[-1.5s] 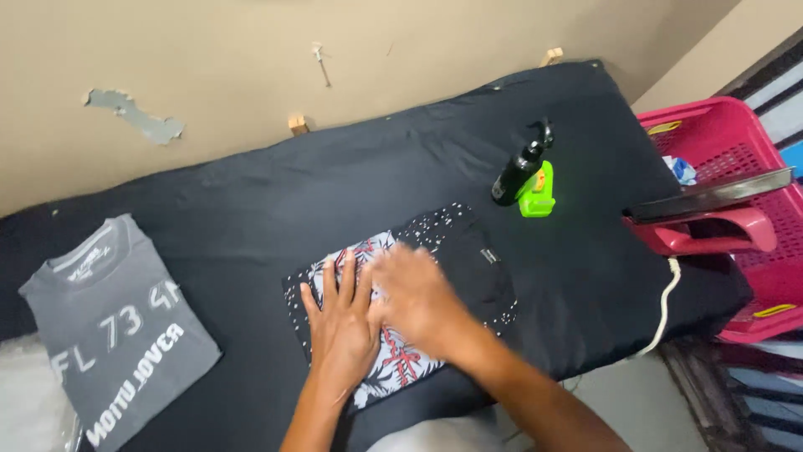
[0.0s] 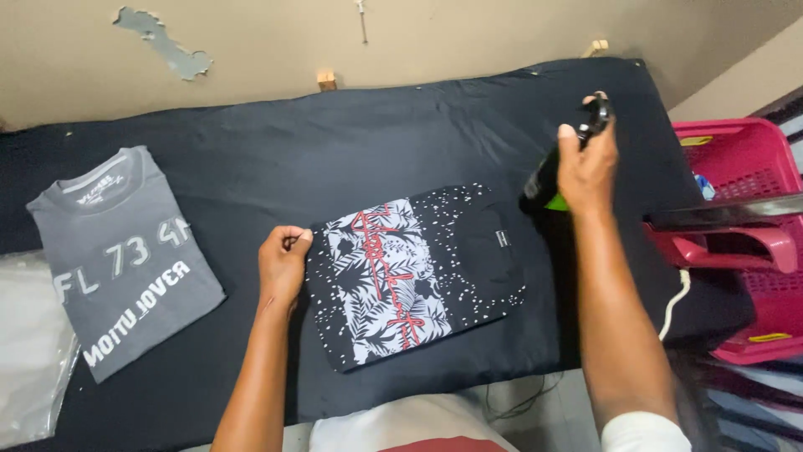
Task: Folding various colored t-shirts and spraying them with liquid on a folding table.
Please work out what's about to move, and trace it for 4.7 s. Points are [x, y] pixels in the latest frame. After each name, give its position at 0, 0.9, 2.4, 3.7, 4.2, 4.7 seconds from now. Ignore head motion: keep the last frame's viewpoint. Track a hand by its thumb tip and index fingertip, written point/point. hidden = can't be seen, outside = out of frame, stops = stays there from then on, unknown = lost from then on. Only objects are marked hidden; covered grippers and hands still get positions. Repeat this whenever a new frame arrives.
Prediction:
black spray bottle: [560, 163] [465, 323] [552, 345] [403, 388] [409, 383] [468, 322]
left hand: [309, 232]/[306, 234] [401, 305]/[376, 254] [499, 300]/[494, 250] [332, 363]/[320, 342] [325, 377]/[327, 356] [352, 300]/[345, 273]
right hand: [567, 127]/[593, 101] [428, 271]/[428, 238] [533, 300]/[531, 264] [364, 370]/[352, 323] [366, 366]/[351, 323] [437, 280]/[429, 246]

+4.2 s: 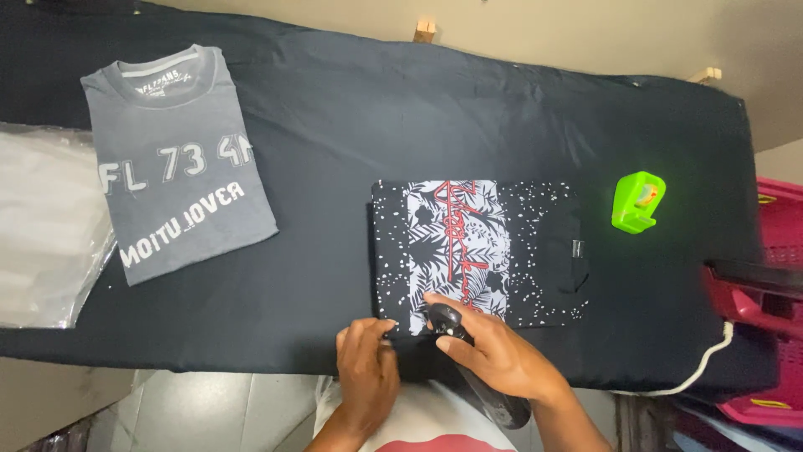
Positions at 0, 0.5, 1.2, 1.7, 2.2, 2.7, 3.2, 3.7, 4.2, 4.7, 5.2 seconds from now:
grey t-shirt with white lettering: [178, 164] [178, 164] [178, 164] [178, 164] [178, 164] [178, 164] [178, 164] [178, 164] [170, 177] [201, 249] [394, 205]
black spray bottle: [481, 369] [537, 321] [592, 269] [607, 258] [616, 147] [612, 139] stops
left hand: [382, 344]/[389, 324] [441, 273]/[440, 245] [482, 217]/[447, 185] [387, 196]/[366, 191] [364, 194]/[352, 184] [443, 232]/[420, 198] [438, 265]/[397, 219] [237, 261]/[238, 255] [197, 224]/[212, 219] [195, 320]/[208, 298] [279, 268]/[266, 206]
right hand: [443, 343]/[429, 297] [524, 273]/[516, 237] [589, 215]/[579, 193] [601, 216]/[583, 193] [638, 116]/[678, 85] [523, 228]/[541, 177] [523, 201]/[514, 175] [513, 187]/[512, 165] [288, 287]/[278, 282] [261, 229]/[240, 234] [385, 251]/[361, 246]

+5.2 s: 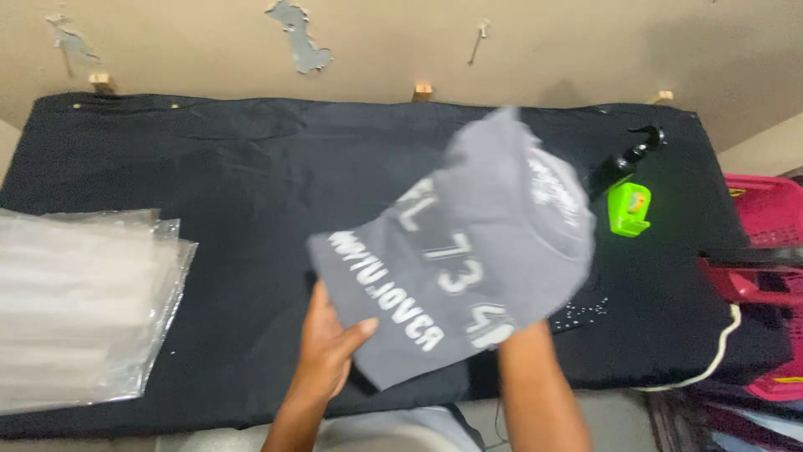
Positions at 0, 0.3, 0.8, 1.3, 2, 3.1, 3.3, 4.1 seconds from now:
grey t-shirt with white lettering: [454, 255] [537, 279] [537, 283] [549, 284] [535, 288] [554, 285] stops
black spray bottle: [619, 166] [619, 166] [619, 166] [619, 166] [619, 166] [619, 166] [619, 166] [641, 269]
left hand: [373, 322]/[350, 267] [458, 300]/[418, 243] [460, 316]/[441, 258] [468, 355]/[422, 296] [516, 262]/[495, 233] [548, 284]/[522, 248] [502, 275]/[469, 245] [431, 235]/[428, 238]
right hand: [435, 297]/[409, 295] [507, 302]/[474, 294] [609, 263]/[559, 249] [670, 267]/[629, 238] [603, 218]/[599, 203] [575, 257]/[582, 228] [651, 197]/[723, 168] [632, 213]/[602, 197]

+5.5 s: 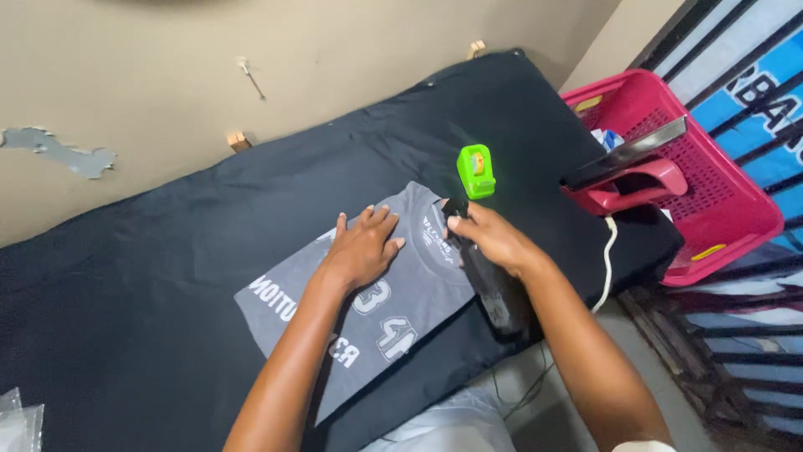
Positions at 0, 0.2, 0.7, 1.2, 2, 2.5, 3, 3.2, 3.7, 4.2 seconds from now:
black spray bottle: [486, 276] [501, 321] [521, 348] [499, 360] [413, 415] [375, 441] [339, 387] [343, 390] [448, 302] [447, 151]
left hand: [399, 243]/[394, 222] [404, 239]/[398, 214] [403, 242]/[397, 215] [402, 243]/[390, 215] [333, 307]/[313, 278] [312, 376]/[272, 355] [329, 394]/[288, 343] [277, 333]/[268, 314] [254, 317]/[261, 318] [238, 361]/[257, 351]
right hand: [449, 223]/[443, 225] [461, 276]/[452, 251] [497, 311]/[491, 276] [469, 336]/[461, 296] [379, 415]/[361, 372] [344, 441]/[328, 397] [294, 346]/[290, 321] [297, 353]/[289, 326] [424, 273]/[415, 239] [442, 128]/[465, 89]

